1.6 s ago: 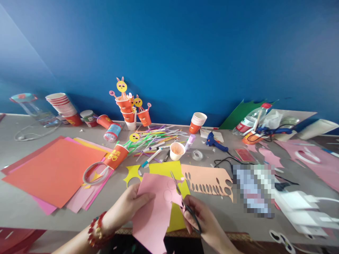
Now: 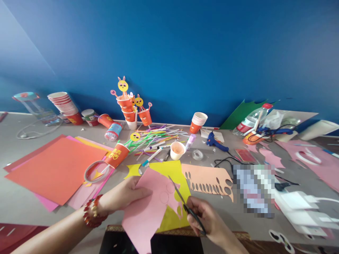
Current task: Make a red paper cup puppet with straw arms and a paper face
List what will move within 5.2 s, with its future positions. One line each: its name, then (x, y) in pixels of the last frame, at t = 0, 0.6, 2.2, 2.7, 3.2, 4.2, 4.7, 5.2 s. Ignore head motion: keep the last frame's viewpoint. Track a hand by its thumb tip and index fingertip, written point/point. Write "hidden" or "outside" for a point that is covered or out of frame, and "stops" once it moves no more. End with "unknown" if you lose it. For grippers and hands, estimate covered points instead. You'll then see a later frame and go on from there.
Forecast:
pink paper sheet with drawn circles: (148, 207) (144, 209) hidden (144, 186) (144, 185) (146, 182) (148, 179) (150, 175)
left hand: (154, 190)/(157, 190) (151, 190)/(149, 194) unknown
right hand: (186, 214)/(191, 217) (189, 218)/(195, 217) (186, 216)/(186, 218) (182, 224)/(182, 224) (182, 225)/(184, 224) (185, 224)/(187, 223) (185, 225)/(189, 223) (183, 224)/(193, 224)

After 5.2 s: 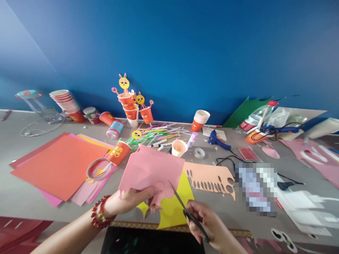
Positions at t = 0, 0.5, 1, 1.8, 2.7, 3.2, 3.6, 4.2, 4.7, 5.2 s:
pink paper sheet with drawn circles: (152, 173) (154, 169) (158, 166) (166, 164) (176, 174) (179, 180) (179, 180) (182, 186) (184, 188) (185, 188)
right hand: (184, 222)/(194, 221) (182, 221)/(197, 219) (186, 222)/(198, 217) (186, 222)/(199, 217) (177, 218)/(188, 221) (185, 223)/(186, 222) (185, 223)/(186, 223) (188, 223)/(189, 223) (184, 225)/(188, 222) (182, 227)/(183, 222)

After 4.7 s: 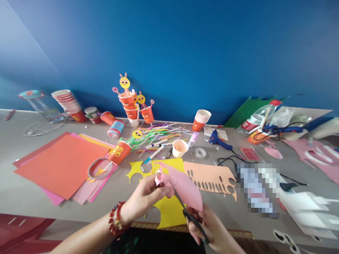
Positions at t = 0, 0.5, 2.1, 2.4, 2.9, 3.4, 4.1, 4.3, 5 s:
black-handled scissors: (185, 210) (186, 211) (185, 211) (185, 212) (185, 211) (185, 210) (184, 217) stops
pink paper sheet with drawn circles: (184, 188) (185, 188) (185, 190) (185, 194) (186, 193) (185, 192) (178, 188) (173, 188) (169, 198)
left hand: (172, 187)/(172, 191) (170, 186)/(171, 192) (170, 184)/(168, 192) (170, 185)/(168, 193) (171, 186)/(166, 193) (170, 184)/(167, 192) (164, 178)/(161, 188) (162, 179)/(162, 188) (162, 180)/(159, 191)
right hand: (184, 225)/(188, 222) (182, 228)/(184, 222) (182, 224)/(189, 227) (182, 224)/(189, 229) (185, 220)/(187, 225) (183, 221)/(185, 223) (190, 234)/(185, 234) (194, 239)/(194, 236) (193, 237)/(189, 236)

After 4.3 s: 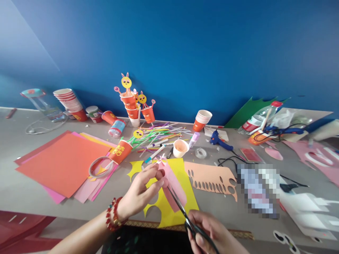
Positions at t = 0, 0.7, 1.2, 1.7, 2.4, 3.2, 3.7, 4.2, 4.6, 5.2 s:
black-handled scissors: (186, 217) (185, 216) (182, 212) (180, 207) (181, 207) (182, 207) stops
pink paper sheet with drawn circles: (174, 187) (170, 197) (170, 206) (170, 206) (171, 205) (170, 203) (168, 202) stops
left hand: (163, 178)/(163, 187) (163, 180)/(160, 190) (170, 188)/(165, 197) (172, 192)/(168, 201) (173, 192)/(168, 199) (172, 189)/(168, 197) (170, 188)/(167, 197) (170, 187)/(166, 195) stops
right hand: (195, 238)/(194, 235) (194, 235)/(190, 235) (191, 228)/(185, 229) (189, 220)/(180, 223) (188, 222)/(185, 224) (187, 222)/(188, 221) (187, 224)/(188, 222) (187, 223)/(191, 220) stops

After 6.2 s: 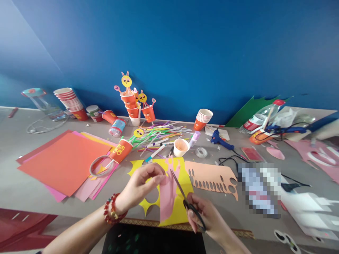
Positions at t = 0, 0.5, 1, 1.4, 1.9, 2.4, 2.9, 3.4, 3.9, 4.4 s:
black-handled scissors: (186, 200) (180, 203) (184, 198) (183, 197) (183, 199) (198, 188) (205, 178) (208, 186) (183, 204) (180, 200)
pink paper sheet with drawn circles: (167, 193) (158, 185) (158, 185) (158, 185) (158, 185) (168, 161) (175, 167) (158, 165) (156, 171) (158, 172)
small pink paper circle: (163, 181) (148, 166) hidden hidden hidden hidden hidden hidden hidden hidden
left hand: (164, 174)/(162, 182) (145, 165)/(143, 171) (162, 159)/(159, 163) (162, 159)/(161, 160) (159, 171)/(156, 172) (156, 157)/(152, 160) (171, 183)/(171, 179) (163, 176)/(164, 187) (164, 179)/(164, 182) (166, 185)/(166, 182)
right hand: (185, 210)/(191, 213) (173, 214)/(187, 214) (178, 206)/(188, 209) (178, 205)/(188, 208) (179, 207)/(187, 211) (195, 199)/(191, 198) (186, 183)/(193, 180) (193, 192)/(195, 189) (185, 218)/(188, 217) (181, 213)/(182, 213)

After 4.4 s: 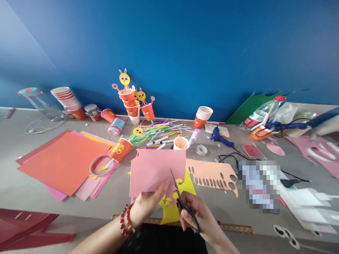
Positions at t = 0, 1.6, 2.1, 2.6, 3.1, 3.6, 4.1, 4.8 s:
pink paper sheet with drawn circles: (158, 171) (159, 168) (160, 167) (160, 164) (161, 162) (162, 161) (164, 158) (174, 159)
left hand: (166, 183)/(166, 180) (167, 183)/(164, 193) (166, 179)/(164, 192) (166, 178)/(167, 186) (167, 176)/(164, 190) (168, 175)/(160, 191) (168, 175)/(167, 181) (171, 176)/(168, 183)
right hand: (181, 211)/(183, 210) (182, 213)/(187, 213) (181, 215)/(191, 213) (179, 213)/(191, 212) (178, 211)/(191, 211) (178, 211)/(192, 211) (176, 211)/(192, 210) (179, 212)/(188, 210)

